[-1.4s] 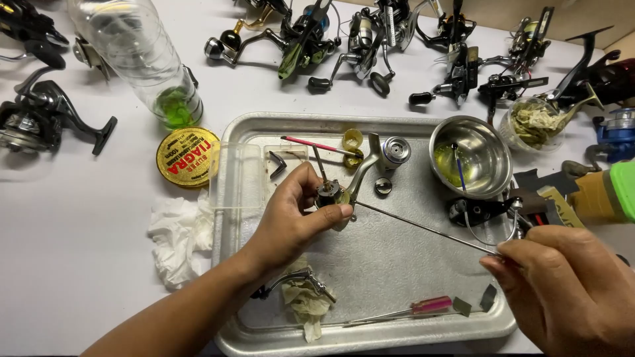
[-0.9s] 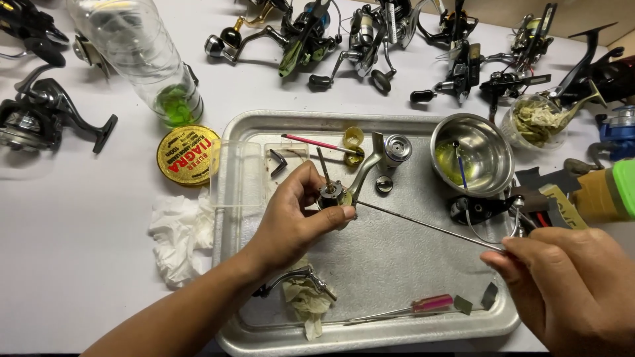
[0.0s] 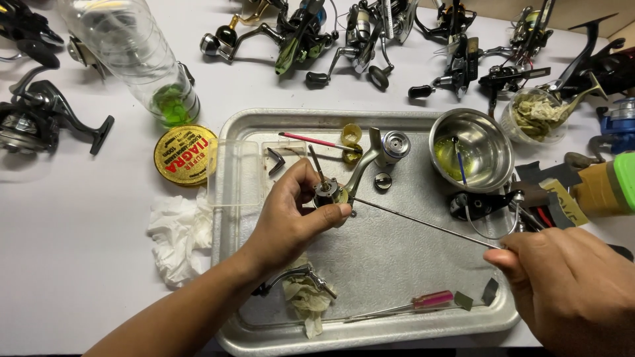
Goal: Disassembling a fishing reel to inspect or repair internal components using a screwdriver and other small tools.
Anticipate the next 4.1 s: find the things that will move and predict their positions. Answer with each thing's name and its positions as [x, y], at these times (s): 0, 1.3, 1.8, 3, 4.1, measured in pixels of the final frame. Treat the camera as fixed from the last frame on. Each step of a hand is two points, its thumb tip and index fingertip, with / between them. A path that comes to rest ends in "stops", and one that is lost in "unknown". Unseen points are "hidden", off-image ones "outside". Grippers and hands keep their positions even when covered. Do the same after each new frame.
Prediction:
long screwdriver with clear and red handle: [466, 238] [467, 242] [471, 237] [481, 246] [457, 248]
right hand: [492, 251]/[509, 248] [481, 257]/[508, 253] [493, 247]/[516, 235] [538, 271]/[531, 240] [491, 255]/[489, 241]

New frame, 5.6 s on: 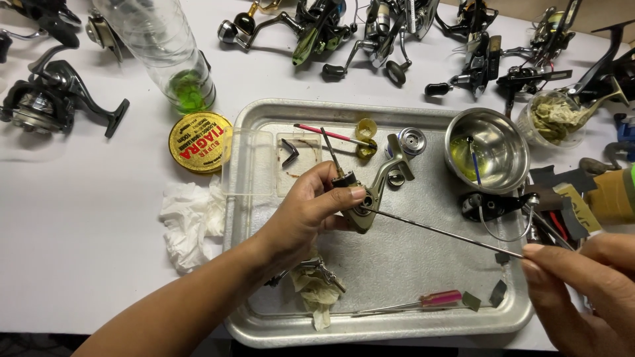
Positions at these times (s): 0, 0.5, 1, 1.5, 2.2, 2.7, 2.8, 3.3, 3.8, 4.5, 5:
olive-silver fishing reel body: [363, 198] [363, 198] [362, 199] [359, 196] [358, 196] [358, 196] [356, 195] [356, 194] [354, 193] [351, 190] [348, 186]
long screwdriver with clear and red handle: [486, 246] [479, 248] [474, 247] [470, 252] [475, 256] [474, 258] [471, 257] [472, 257] [469, 255] [461, 251] [464, 249]
left hand: [361, 193]/[340, 189] [362, 192]/[337, 189] [366, 200]/[335, 194] [367, 200]/[331, 195] [366, 201]/[330, 196] [366, 201]/[332, 197] [366, 199]/[329, 197] [366, 199]/[332, 195] [364, 197]/[328, 195] [362, 195]/[324, 195] [358, 191]/[322, 192]
right hand: [527, 267]/[533, 242] [520, 259]/[519, 244] [513, 256]/[510, 239] [502, 261]/[500, 242] [499, 273]/[514, 253] [492, 274]/[516, 255] [494, 274]/[504, 254] [493, 266]/[509, 260] [487, 266]/[519, 245] [480, 266]/[514, 237] [503, 261]/[510, 243]

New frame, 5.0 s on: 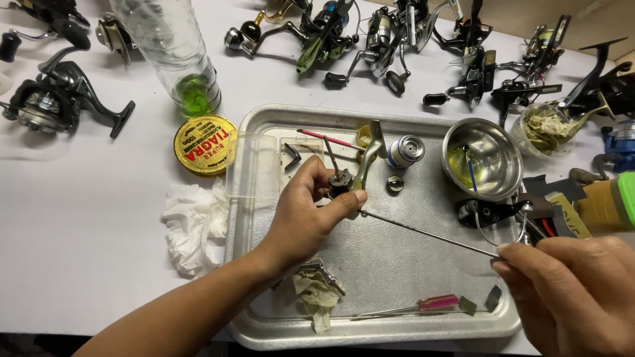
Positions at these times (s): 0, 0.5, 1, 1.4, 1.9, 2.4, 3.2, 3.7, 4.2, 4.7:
olive-silver fishing reel body: [352, 189] [349, 189] [354, 197] [357, 200] [360, 203] [359, 204] [360, 204] [359, 200] [358, 197] [355, 195]
long screwdriver with clear and red handle: [468, 247] [418, 267] [407, 270] stops
pink-handled screwdriver: [407, 308] [407, 308] [407, 308] [412, 297] [487, 239] [467, 232] [461, 231] [451, 234] [448, 232] [442, 232]
left hand: [361, 194]/[326, 195] [346, 185]/[329, 179] [353, 191]/[337, 186] [355, 195]/[336, 188] [359, 200]/[341, 191] [361, 201]/[339, 195] [365, 208]/[338, 198] [365, 208]/[333, 196] [363, 205]/[328, 197] [361, 201]/[322, 196]
right hand: [501, 263]/[507, 246] [438, 278]/[443, 274] [434, 305]/[436, 297] [450, 307]/[438, 283] [512, 259]/[522, 232] [488, 245]/[495, 229] [479, 243]/[486, 224] [459, 250]/[464, 231] [450, 253]/[464, 235] [444, 251]/[462, 237]

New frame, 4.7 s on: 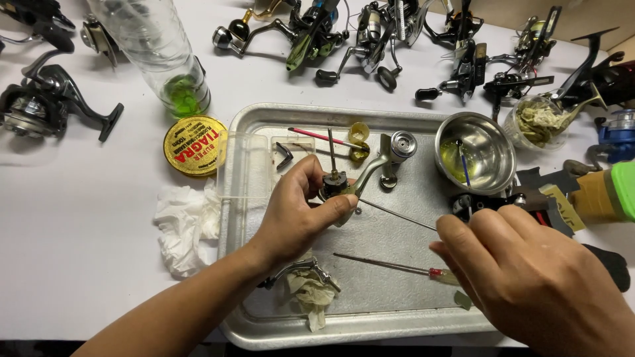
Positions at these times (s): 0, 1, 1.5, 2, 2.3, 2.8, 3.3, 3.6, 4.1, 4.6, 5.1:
olive-silver fishing reel body: [347, 192] [353, 198] [351, 199] [351, 199] [350, 196] [348, 194] [349, 183] [353, 183] [354, 186] [375, 222] [390, 236]
pink-handled screwdriver: [431, 228] [424, 239] [415, 234] [420, 231] [411, 225] [406, 223] [430, 245] [410, 282] [399, 287] stops
left hand: [353, 198]/[314, 194] [351, 197]/[326, 191] [355, 200]/[324, 194] [355, 200]/[322, 194] [353, 197]/[321, 193] [353, 194]/[319, 192] [341, 179]/[326, 174] [343, 183]/[333, 172] [345, 184]/[330, 176] [373, 221]/[369, 209] [302, 202]/[313, 207]
right hand: [436, 247]/[454, 232] [441, 255]/[436, 236] [424, 246]/[425, 230] [437, 267]/[417, 219] [445, 235]/[419, 216] [417, 235]/[423, 227] [456, 256]/[457, 244] [421, 290]/[426, 282] [412, 274]/[426, 257] [428, 208]/[406, 215] [453, 211]/[433, 223]

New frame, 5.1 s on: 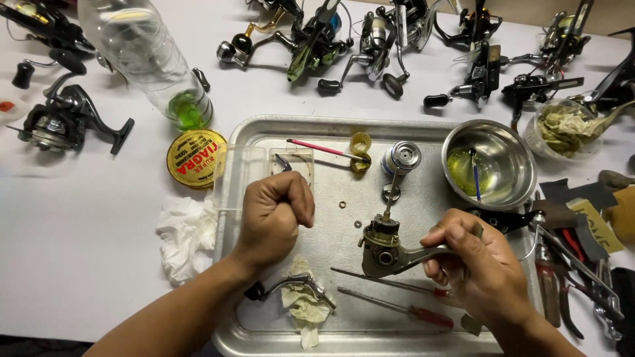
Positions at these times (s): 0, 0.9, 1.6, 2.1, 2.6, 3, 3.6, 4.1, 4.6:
olive-silver fishing reel body: [387, 253] [388, 253] [387, 253] [375, 267] [342, 207] [260, 140] [287, 150] [329, 179] [345, 196]
small black curved reel cover: [284, 164] [284, 164] [284, 164] [284, 164] [284, 164] [303, 176] [338, 198] [383, 220] [386, 234]
left hand: [292, 217]/[299, 223] [288, 195]/[293, 203] [309, 215]/[313, 221] [368, 283]/[373, 242] [322, 216]/[327, 195] [232, 147]/[247, 142] [264, 148]/[286, 151] [314, 175]/[327, 176] [327, 193]/[337, 195]
right hand: [454, 229]/[433, 241] [456, 229]/[434, 243] [457, 238]/[433, 248] [444, 258]/[415, 267] [445, 231]/[424, 221] [308, 186]/[308, 183] [337, 207]/[344, 205] [384, 235]/[395, 205] [383, 247]/[401, 228]

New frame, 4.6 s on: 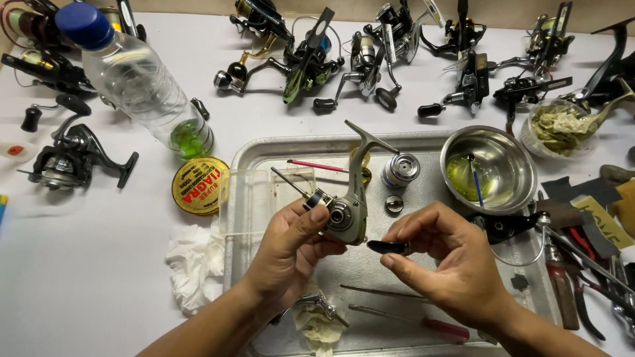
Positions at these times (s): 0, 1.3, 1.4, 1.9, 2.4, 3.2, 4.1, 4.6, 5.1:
olive-silver fishing reel body: [344, 213] [347, 215] [348, 216] [357, 227] [359, 228] [364, 234] [363, 237] [330, 209] [233, 163]
small black curved reel cover: [388, 247] [391, 235] [394, 230] [383, 247] [383, 246] [386, 250] [384, 251] [354, 234] [268, 177]
left hand: [325, 212]/[337, 213] [329, 214]/[338, 214] [329, 215]/[341, 218] [341, 230]/[330, 223] [343, 231]/[327, 225] [350, 243]/[333, 231] [353, 249]/[328, 236] [316, 208]/[322, 203] [225, 178]/[213, 172]
right hand: [385, 261]/[401, 241] [397, 251]/[405, 232] [388, 251]/[404, 239] [391, 268]/[385, 255] [395, 272]/[384, 259] [375, 275]/[395, 255] [369, 278]/[392, 245] [387, 241]/[386, 226] [315, 203]/[314, 202]

